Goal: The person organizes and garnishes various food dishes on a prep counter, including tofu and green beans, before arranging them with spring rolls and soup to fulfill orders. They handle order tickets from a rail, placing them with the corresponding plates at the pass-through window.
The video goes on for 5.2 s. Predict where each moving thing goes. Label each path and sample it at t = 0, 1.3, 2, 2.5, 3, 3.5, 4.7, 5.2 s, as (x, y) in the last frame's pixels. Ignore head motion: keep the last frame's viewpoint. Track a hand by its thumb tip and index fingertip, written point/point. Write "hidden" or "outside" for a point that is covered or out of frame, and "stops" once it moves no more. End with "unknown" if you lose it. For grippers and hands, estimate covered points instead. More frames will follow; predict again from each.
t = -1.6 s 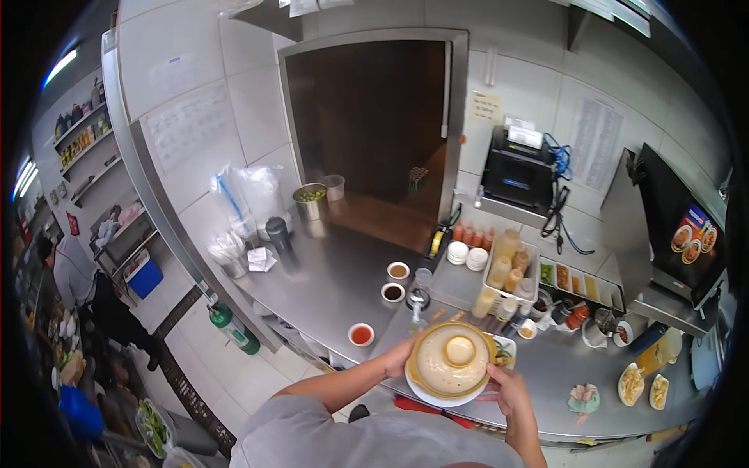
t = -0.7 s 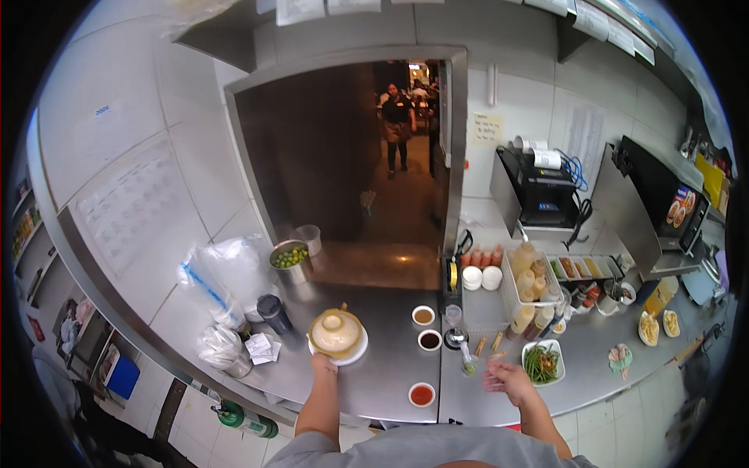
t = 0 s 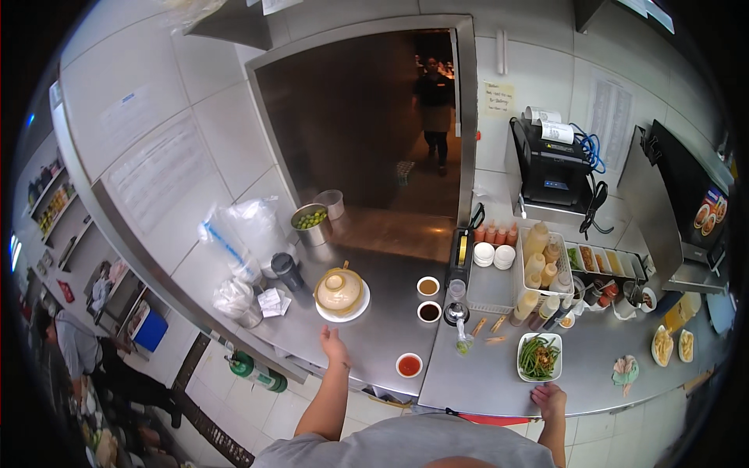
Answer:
lidded clay pot on white plate: (341, 292) (341, 290) (351, 323) (344, 343) (345, 326) (352, 309) stops
wooden clothespin: (346, 266) (346, 266) (346, 266) (344, 313) (485, 327) (562, 362) stops
left hand: (333, 328)/(324, 325) (334, 313)/(324, 312) (330, 337)/(324, 318) (329, 349)/(324, 334) (325, 336)/(319, 327) (397, 396)/(401, 390) (451, 421)/(462, 411) (428, 436)/(445, 424)
right hand: (554, 382)/(548, 384) (527, 375)/(524, 377) (393, 314)/(402, 313) (369, 300)/(370, 301) (518, 331)/(525, 329) (571, 356)/(576, 358) (463, 432)/(465, 424) (467, 440)/(463, 435)

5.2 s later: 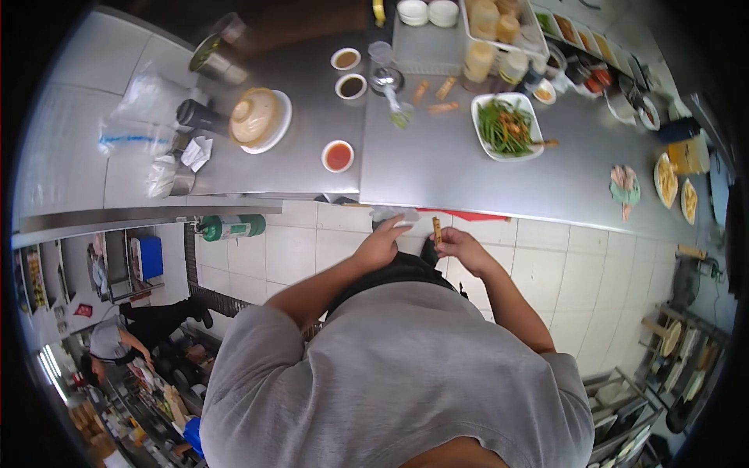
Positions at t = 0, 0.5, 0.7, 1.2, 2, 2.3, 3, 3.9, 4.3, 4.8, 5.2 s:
lidded clay pot on white plate: (259, 119) (257, 117) (257, 117) (258, 103) (258, 103) (258, 103) (258, 103) (258, 103) (258, 103) (258, 103) (257, 95)
white dish of green beans: (507, 126) (507, 126) (507, 126) (507, 126) (575, 139) (581, 107) (586, 104) (328, 78) (312, 36) (303, 28) (303, 28)
wooden clothespin: (438, 230) (301, 114) (290, 110) (292, 94) stops
metal spoon: hidden hidden hidden hidden (592, 73) (610, 71) (606, 88) hidden hidden hidden hidden
left hand: (390, 241)/(407, 223) (269, 154)/(270, 145) (268, 152)/(268, 142) (456, 163)/(452, 145) (545, 160)/(536, 143) (560, 125)/(549, 109) (565, 121)/(554, 103) (326, 114)/(323, 104) (315, 51)/(316, 48) (296, 140)/(305, 138) (270, 113)/(275, 111)
right hand: (435, 243)/(430, 236) (312, 112)/(311, 113) (308, 108)/(313, 102) (615, 78)/(618, 83) (606, 69)/(602, 71) (625, 70)/(621, 72) (629, 96)/(623, 95) (598, 80)/(597, 75) (527, 124)/(530, 119) (443, 108)/(444, 102) (454, 112)/(452, 108)

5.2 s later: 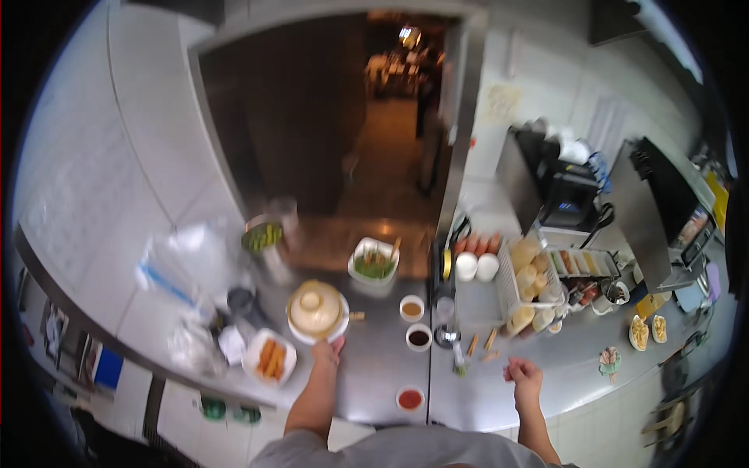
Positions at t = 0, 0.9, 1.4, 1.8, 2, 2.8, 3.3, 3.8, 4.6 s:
lidded clay pot on white plate: (317, 311) (306, 278) stops
white dish of spring rolls: (270, 358) (275, 355) (277, 348) (298, 369) (316, 366) stops
wooden clothespin: (489, 357) (489, 357) (489, 357) (489, 357) (489, 357) (489, 357) (489, 357) (515, 367) (499, 391)
paper order ticket: hidden outside outside outside outside (421, 331) (501, 381) stops
left hand: (321, 331)/(323, 328) (247, 355)/(225, 355) (283, 371)/(277, 364) (306, 388)/(301, 380) (319, 392)/(307, 387) (311, 399)/(303, 386) (492, 401)/(491, 380) stops
right hand: (512, 366)/(510, 362) (494, 355)/(492, 351) (467, 331)/(463, 327) (416, 75)/(420, 46) outside (476, 355)/(473, 326) (504, 364)/(505, 356) (512, 372)/(514, 368) (504, 393)/(507, 391)

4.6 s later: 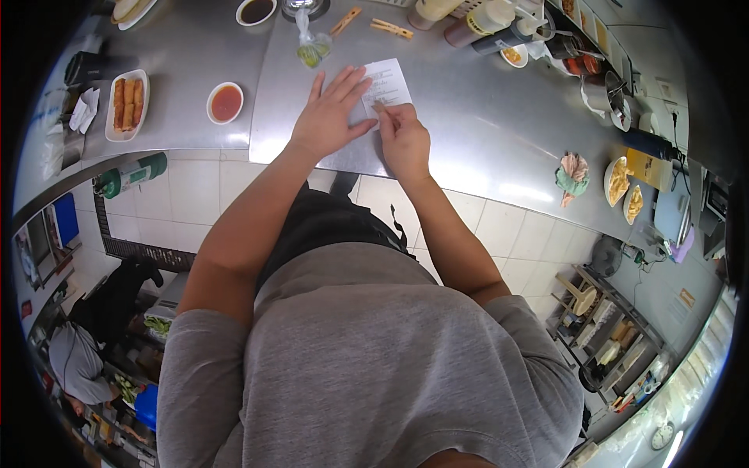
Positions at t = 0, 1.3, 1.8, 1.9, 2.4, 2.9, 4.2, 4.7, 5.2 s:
white dish of green beans: outside outside outside outside outside outside outside (157, 69) (157, 69)
white dish of spring rolls: (128, 104) (128, 104) (128, 104) (128, 104) (128, 104) (137, 57) (127, 49) (128, 50) outside
wooden clothespin: (380, 109) (385, 121) (441, 92) (462, 83) stops
left hand: (369, 119)/(367, 80) (370, 122)/(367, 80) (372, 121)/(358, 66) (372, 121)/(356, 65) (132, 147)/(131, 147) (123, 90)/(127, 82) (194, 17)/(202, 10) (113, 81)/(114, 78) (176, 5)/outside
right hand: (389, 114)/(396, 112) (388, 129)/(395, 126) (429, 110)/(442, 98) (410, 114)/(420, 93) (382, 120)/(388, 102) (386, 114)/(393, 97) stops

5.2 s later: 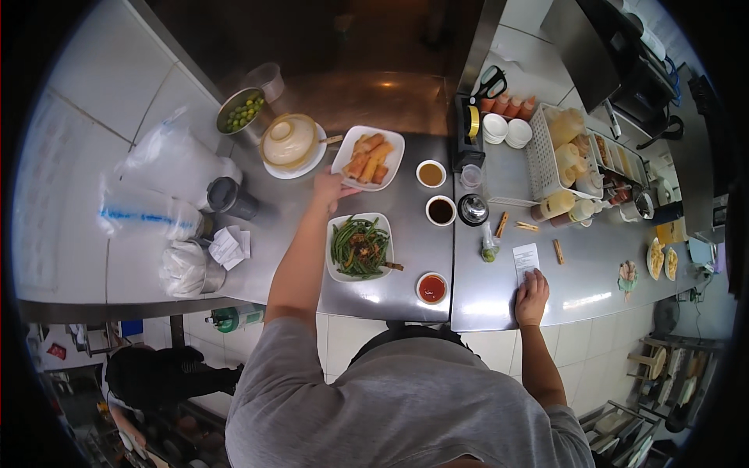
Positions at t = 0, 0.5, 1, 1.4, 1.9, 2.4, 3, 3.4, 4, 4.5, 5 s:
lidded clay pot on white plate: (293, 144) (293, 144) (298, 138) (327, 122) stops
white dish of spring rolls: (369, 158) (400, 126) (400, 126) (400, 126) (389, 124) (476, 228) (545, 282) (552, 285) stops
paper order ticket: (525, 260) (527, 261) (526, 259) (527, 258) (527, 254) (571, 260) (594, 270) stops
fried spring roll piece: hidden hidden hidden hidden hidden hidden (519, 276) (523, 274) (524, 274) (519, 275) (494, 262)
left hand: (343, 174)/(345, 166) (358, 152)/(360, 152) (289, 166)/(288, 166) (335, 146)/(329, 146) (370, 140)/(370, 137) (437, 218)/(441, 211) (516, 269)/(516, 264) (514, 281)/(521, 267) (524, 279)/(523, 273) (527, 281)/(525, 268) (509, 275)/(506, 258)
right hand: (525, 286)/(529, 275) (525, 289)/(530, 277) (524, 288)/(529, 275) (525, 288)/(530, 275) (525, 286)/(529, 273) (559, 273)/(570, 261) (555, 291)/(559, 277) (557, 287)/(559, 274) (553, 295)/(556, 283) (553, 298)/(557, 289) (544, 274)/(547, 264)

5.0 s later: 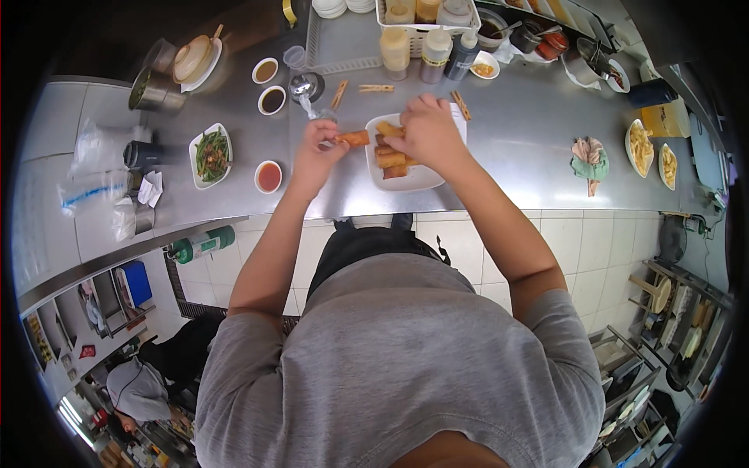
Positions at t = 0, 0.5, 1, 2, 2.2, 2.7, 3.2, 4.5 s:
white dish of spring rolls: (400, 154) (400, 154) (400, 154) (400, 154) (400, 154) (400, 154) (391, 150) (233, 25)
fried spring roll piece: (352, 138) (384, 147) (392, 142) (391, 149) (388, 149) (388, 149) (388, 149) hidden
left hand: (345, 146)/(335, 128) (367, 156)/(358, 140) (387, 170)/(387, 153) (393, 170)/(386, 140) (397, 180)/(388, 127) (384, 168)/(366, 123) (285, 194)/(266, 176) (193, 193)/(188, 177)
right hand: (399, 140)/(405, 127) (408, 142)/(404, 122) (429, 152)/(425, 132) (429, 157)/(426, 128) (425, 163)/(412, 114) (433, 165)/(430, 120) (435, 167)/(428, 157) (250, 82)/(263, 70)

